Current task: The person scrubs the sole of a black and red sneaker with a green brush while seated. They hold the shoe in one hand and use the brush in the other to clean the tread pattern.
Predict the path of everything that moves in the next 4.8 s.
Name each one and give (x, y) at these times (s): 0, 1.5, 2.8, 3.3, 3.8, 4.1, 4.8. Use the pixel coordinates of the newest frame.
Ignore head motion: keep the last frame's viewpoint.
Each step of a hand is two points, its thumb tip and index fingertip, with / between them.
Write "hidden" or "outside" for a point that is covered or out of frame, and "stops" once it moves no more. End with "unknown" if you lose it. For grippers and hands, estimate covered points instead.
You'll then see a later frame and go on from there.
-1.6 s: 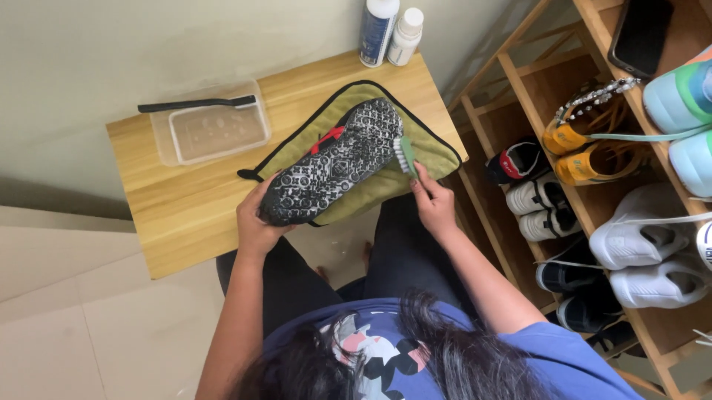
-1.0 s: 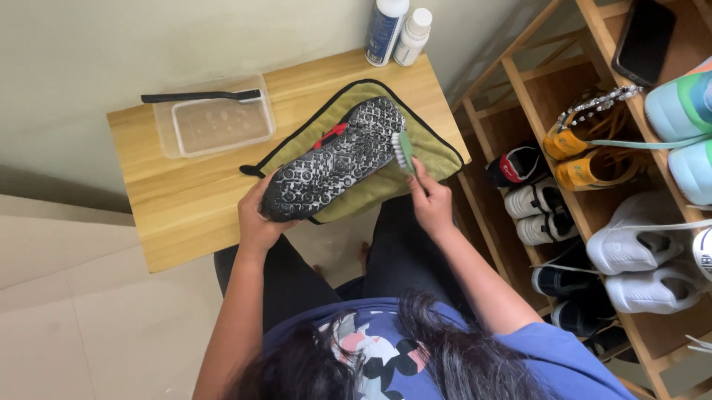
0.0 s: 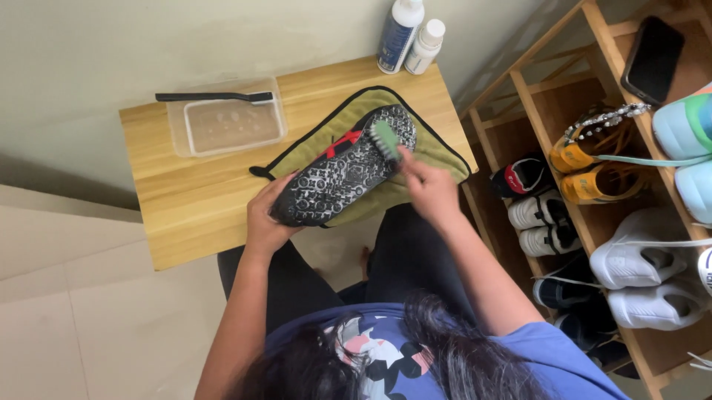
green scrub brush: (388, 144) (390, 142) (407, 119) (417, 134) (420, 143) (406, 144) (404, 152)
right hand: (404, 174)/(399, 162) (407, 168)/(395, 158) (418, 140)/(414, 125) (425, 156)/(423, 141) (430, 164)/(425, 144) (419, 170)/(415, 149) (416, 180)/(411, 163)

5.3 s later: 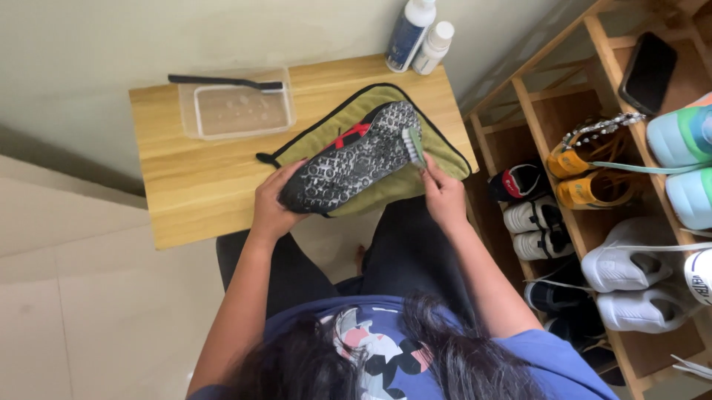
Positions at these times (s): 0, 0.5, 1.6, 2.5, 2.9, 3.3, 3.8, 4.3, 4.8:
green scrub brush: (416, 150) (390, 166) (410, 164) (412, 167) (397, 185) (418, 173) (393, 165) (369, 164) (406, 130)
left hand: (318, 210)/(307, 161) (319, 210)/(308, 161) (319, 212)/(308, 162) (320, 213)/(308, 161) (319, 212)/(309, 161) (321, 212)/(309, 161) (320, 212)/(310, 164) (324, 213)/(320, 172) (322, 213)/(318, 170)
right hand: (421, 175)/(420, 157) (398, 192)/(394, 174) (414, 192)/(414, 171) (415, 195)/(417, 178) (403, 210)/(403, 191) (422, 194)/(423, 177) (406, 191)/(402, 173) (388, 194)/(380, 174) (419, 161)/(414, 140)

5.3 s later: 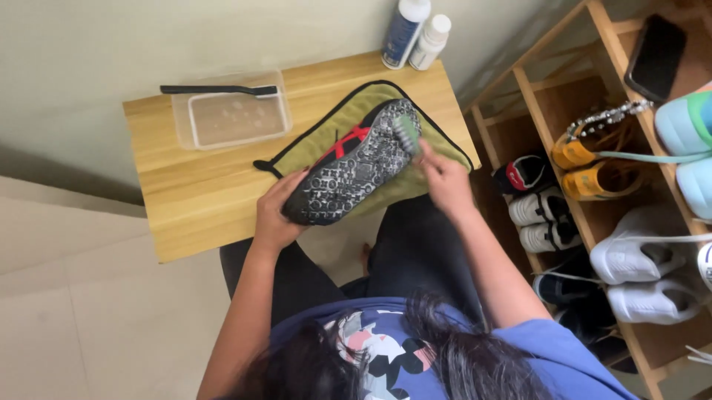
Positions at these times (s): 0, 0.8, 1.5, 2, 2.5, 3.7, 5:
black and red sneaker: (352, 164) (354, 163) (352, 164) (352, 164) (354, 164) (363, 170) (365, 176)
green scrub brush: (409, 139) (404, 144) (421, 135) (412, 138) (419, 143) (426, 121) (417, 152)
left hand: (318, 216)/(310, 173) (323, 218)/(311, 170) (324, 216)/(309, 170) (324, 216)/(310, 170) (322, 218)/(311, 171) (319, 219)/(320, 179) (313, 213)/(329, 198)
right hand: (424, 165)/(418, 144) (414, 172)/(410, 155) (428, 155)/(427, 137) (423, 161)/(421, 144) (425, 167)/(425, 146) (432, 144)/(434, 122) (439, 169)/(432, 153)

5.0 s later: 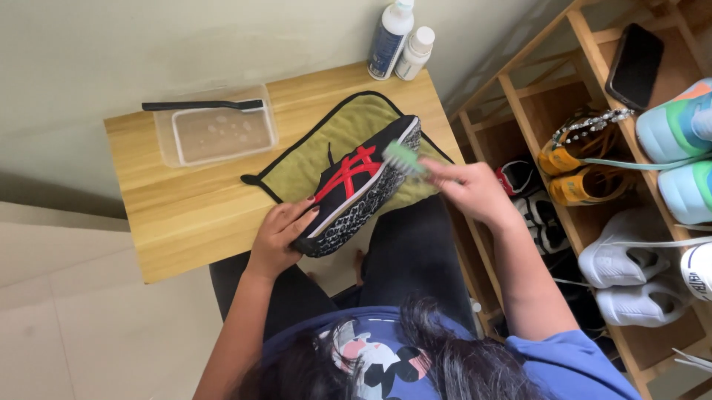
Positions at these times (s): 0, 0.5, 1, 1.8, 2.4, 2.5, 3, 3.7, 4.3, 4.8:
green scrub brush: (407, 161) (422, 151) (437, 138) (431, 124) (435, 131) (434, 132) (435, 135) (436, 132) (436, 147) (431, 144)
left hand: (305, 225)/(320, 210) (308, 227)/(324, 215) stops
right hand: (430, 178)/(422, 163) (436, 176)/(431, 158) (448, 155)/(445, 137) (441, 144)/(438, 128) (448, 145)/(443, 132) (448, 145)/(442, 133) (443, 146)/(438, 136) (444, 149)/(441, 138) (439, 153)/(438, 141) (437, 152)/(436, 141)

